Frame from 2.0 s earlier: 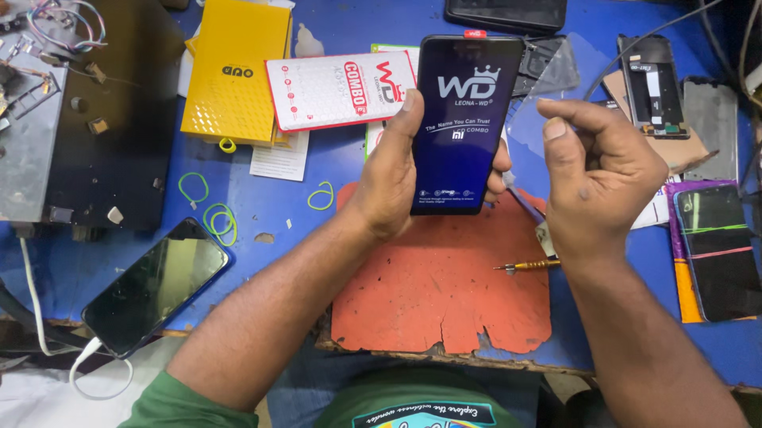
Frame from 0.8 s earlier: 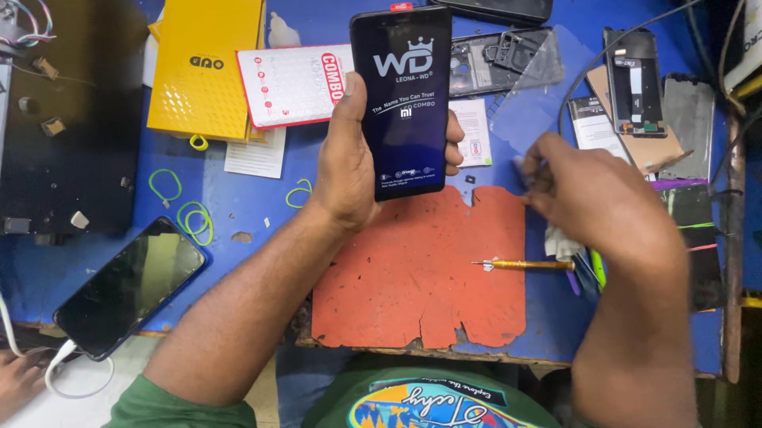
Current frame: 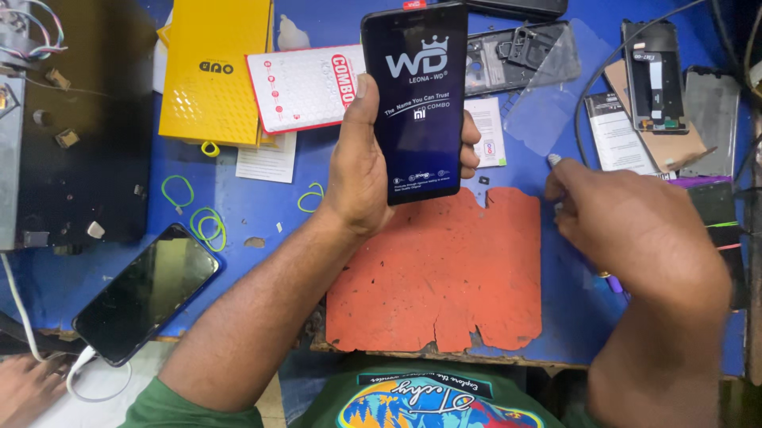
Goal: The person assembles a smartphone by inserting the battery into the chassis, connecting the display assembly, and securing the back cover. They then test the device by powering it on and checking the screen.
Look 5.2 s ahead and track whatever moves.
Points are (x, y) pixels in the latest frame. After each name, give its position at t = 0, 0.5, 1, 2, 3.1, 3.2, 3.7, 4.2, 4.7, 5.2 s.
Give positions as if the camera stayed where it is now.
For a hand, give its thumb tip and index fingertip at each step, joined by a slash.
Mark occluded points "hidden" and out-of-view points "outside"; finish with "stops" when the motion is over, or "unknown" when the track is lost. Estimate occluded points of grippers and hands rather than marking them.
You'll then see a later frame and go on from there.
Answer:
black smartphone with WD screen film: (419, 103) (418, 108) (414, 102) (409, 95) (407, 90) (410, 95) (415, 98) (420, 103) (431, 108) (495, 186)
purple toothbrush: (586, 224) (589, 214) (593, 203) (593, 203) (593, 203) (593, 203) (593, 203) (593, 203) (593, 203) hidden
left hand: (355, 75)/(456, 103) (355, 78)/(453, 107) (351, 71)/(450, 91) (345, 65)/(449, 81) (339, 59)/(447, 75) (344, 61)/(450, 79) (352, 67)/(451, 89) (357, 70)/(458, 96) (375, 78)/(468, 106) (471, 151)/(507, 211)
right hand: (570, 214)/(563, 191) (546, 152)/(570, 145) (466, 215)/(464, 208) (471, 230)/(461, 220) (471, 230)/(461, 220) (469, 229)/(458, 219) (467, 230)/(456, 218) (468, 230)/(455, 218) (480, 226)/(468, 215) (550, 141)/(568, 122)

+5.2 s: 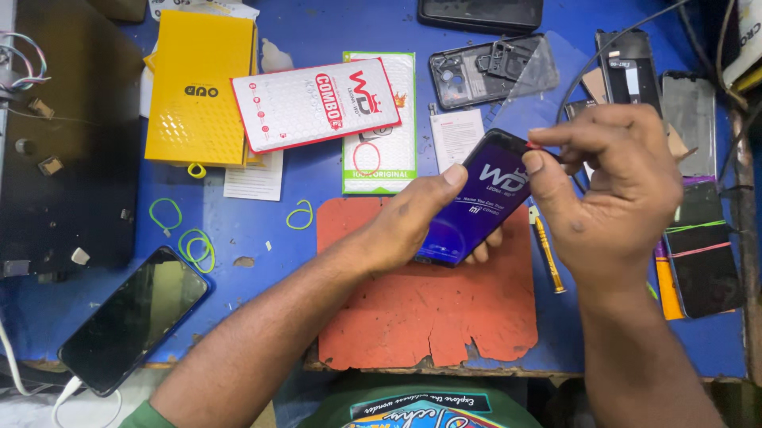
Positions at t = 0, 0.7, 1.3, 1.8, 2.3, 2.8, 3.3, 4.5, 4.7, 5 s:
black smartphone with WD screen film: (480, 199) (481, 190) (466, 177) (479, 192) (488, 208) (482, 199) (490, 207) stops
left hand: (455, 165)/(494, 221) (443, 148)/(500, 199) (427, 138)/(493, 182) (446, 154)/(498, 200) (470, 183)/(493, 235) (458, 168)/(495, 226) (473, 185)/(490, 233) (472, 187)/(493, 235) (473, 187)/(491, 238) (466, 181)/(492, 233)
right hand: (529, 154)/(545, 135) (505, 169)/(511, 166) (540, 142)/(561, 117) (521, 160)/(514, 125) (527, 166)/(539, 163) (534, 169)/(526, 149) (517, 176)/(520, 167) (517, 173)/(522, 161) (524, 170)/(525, 162) (543, 157)/(518, 157)

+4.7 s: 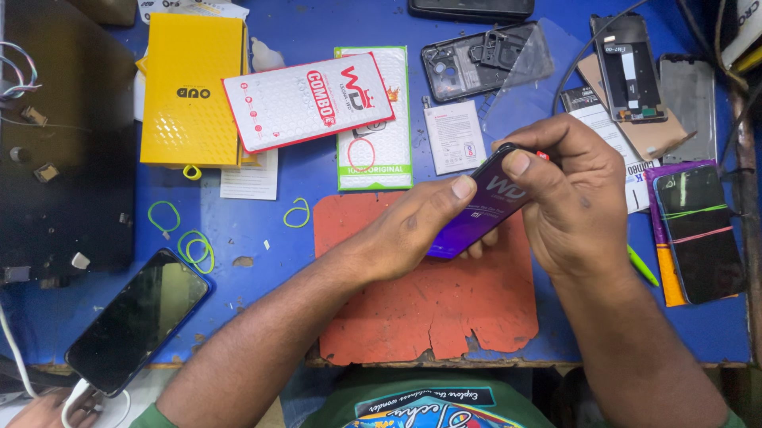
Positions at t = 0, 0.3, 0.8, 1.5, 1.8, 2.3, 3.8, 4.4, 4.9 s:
left hand: (465, 180)/(488, 230) (458, 174)/(489, 225) (455, 169)/(488, 225) (453, 167)/(492, 222) (444, 158)/(492, 210) (448, 163)/(488, 217) (454, 171)/(488, 221) (451, 163)/(492, 224) (455, 173)/(490, 224)
right hand: (519, 159)/(520, 151) (537, 146)/(511, 147) (503, 167)/(503, 143) (528, 145)/(506, 134) (511, 164)/(500, 125) (509, 162)/(503, 140) (534, 153)/(528, 148) (513, 164)/(510, 132) (515, 162)/(518, 158)

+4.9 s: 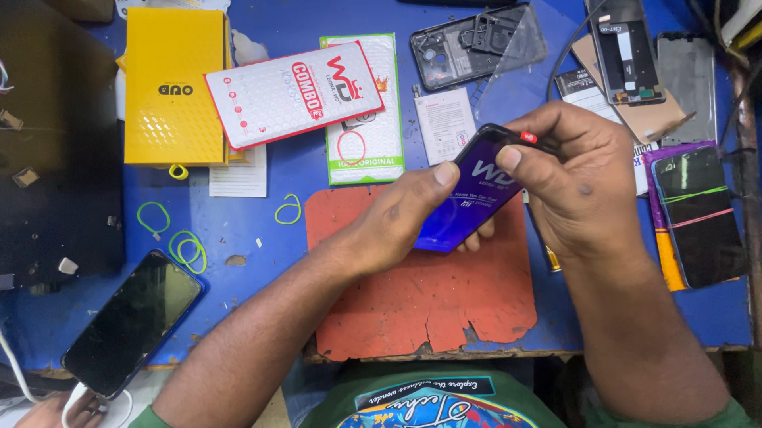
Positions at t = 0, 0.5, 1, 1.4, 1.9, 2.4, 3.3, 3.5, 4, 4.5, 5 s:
black smartphone with WD screen film: (476, 190) (480, 192) (475, 188) (446, 161) (411, 125) (415, 130) (414, 130) (412, 127) (376, 108) (384, 114) (388, 120)
left hand: (446, 164)/(485, 215) (451, 169)/(485, 222) (444, 154)/(496, 201) (399, 119)/(480, 158) (344, 90)/(454, 106) (353, 95)/(458, 112) (351, 95)/(456, 111) (349, 95)/(454, 110) (303, 87)/(420, 88) (311, 96)/(423, 94) (376, 110)/(394, 85)
right hand: (509, 151)/(512, 146) (512, 151)/(519, 145) (568, 122)/(517, 123) (551, 104)/(517, 117) (510, 119)/(501, 119) (502, 122)/(495, 121) (492, 124)/(488, 124) (487, 136)/(484, 120) (468, 148)/(453, 163) (418, 184)/(407, 178) (425, 188)/(421, 183)

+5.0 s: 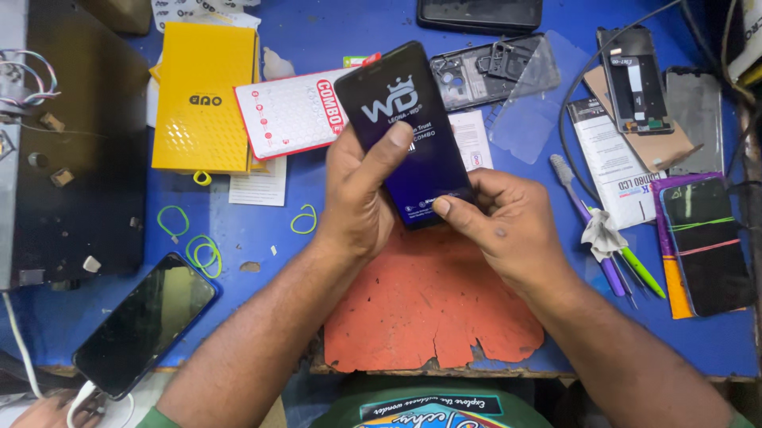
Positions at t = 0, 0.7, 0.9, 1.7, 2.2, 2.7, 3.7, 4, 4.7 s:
black smartphone with WD screen film: (407, 137) (431, 146) (428, 149) (407, 138) (410, 138) (420, 138) (431, 141) (413, 135) (462, 140)
left hand: (399, 128)/(415, 105) (413, 137)/(399, 117) (412, 138)/(401, 118) (413, 146)/(419, 135) (417, 146)/(425, 130) (411, 139)/(406, 104) (364, 114)/(409, 85) (400, 127)/(389, 64) (417, 142)/(396, 97)
right hand: (439, 203)/(436, 198) (469, 183)/(478, 169) (467, 187)/(475, 167) (449, 196)/(429, 174) (490, 197)/(477, 149) (474, 177)/(485, 167) (456, 192)/(454, 174) (434, 199)/(433, 168) (500, 170)/(509, 141)

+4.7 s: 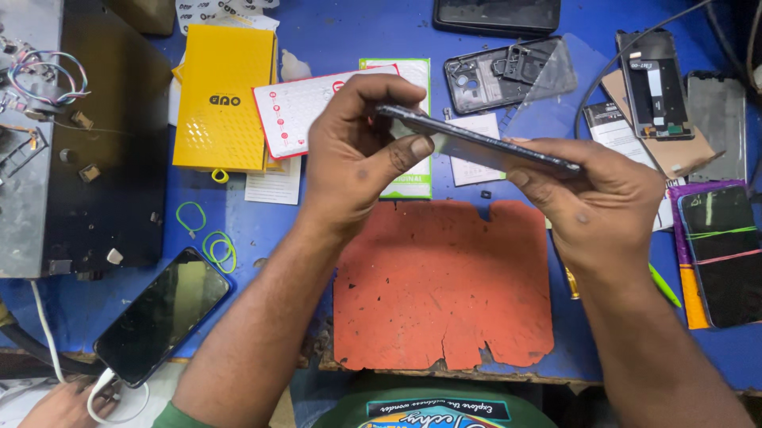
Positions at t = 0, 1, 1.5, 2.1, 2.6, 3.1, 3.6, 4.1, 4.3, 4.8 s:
black smartphone with WD screen film: (479, 143) (515, 203) (499, 213) (509, 169) (426, 167) (436, 167) (437, 170) (441, 175) stops
left hand: (433, 144)/(413, 99) (445, 187)/(478, 163) (447, 188)/(482, 167) (443, 166)/(452, 143) (426, 128)/(417, 96) (427, 131)/(429, 106) (427, 130)/(431, 108) (433, 136)/(437, 114) (437, 139)/(438, 114) (455, 158)/(464, 130)
right hand: (517, 173)/(527, 144) (517, 220)/(537, 194) (481, 239)/(497, 209) (546, 191)/(568, 172) (449, 210)/(446, 173) (443, 211)/(438, 174) (443, 213)/(438, 173) (450, 200)/(441, 169) (449, 198)/(444, 171) (452, 195)/(448, 169)

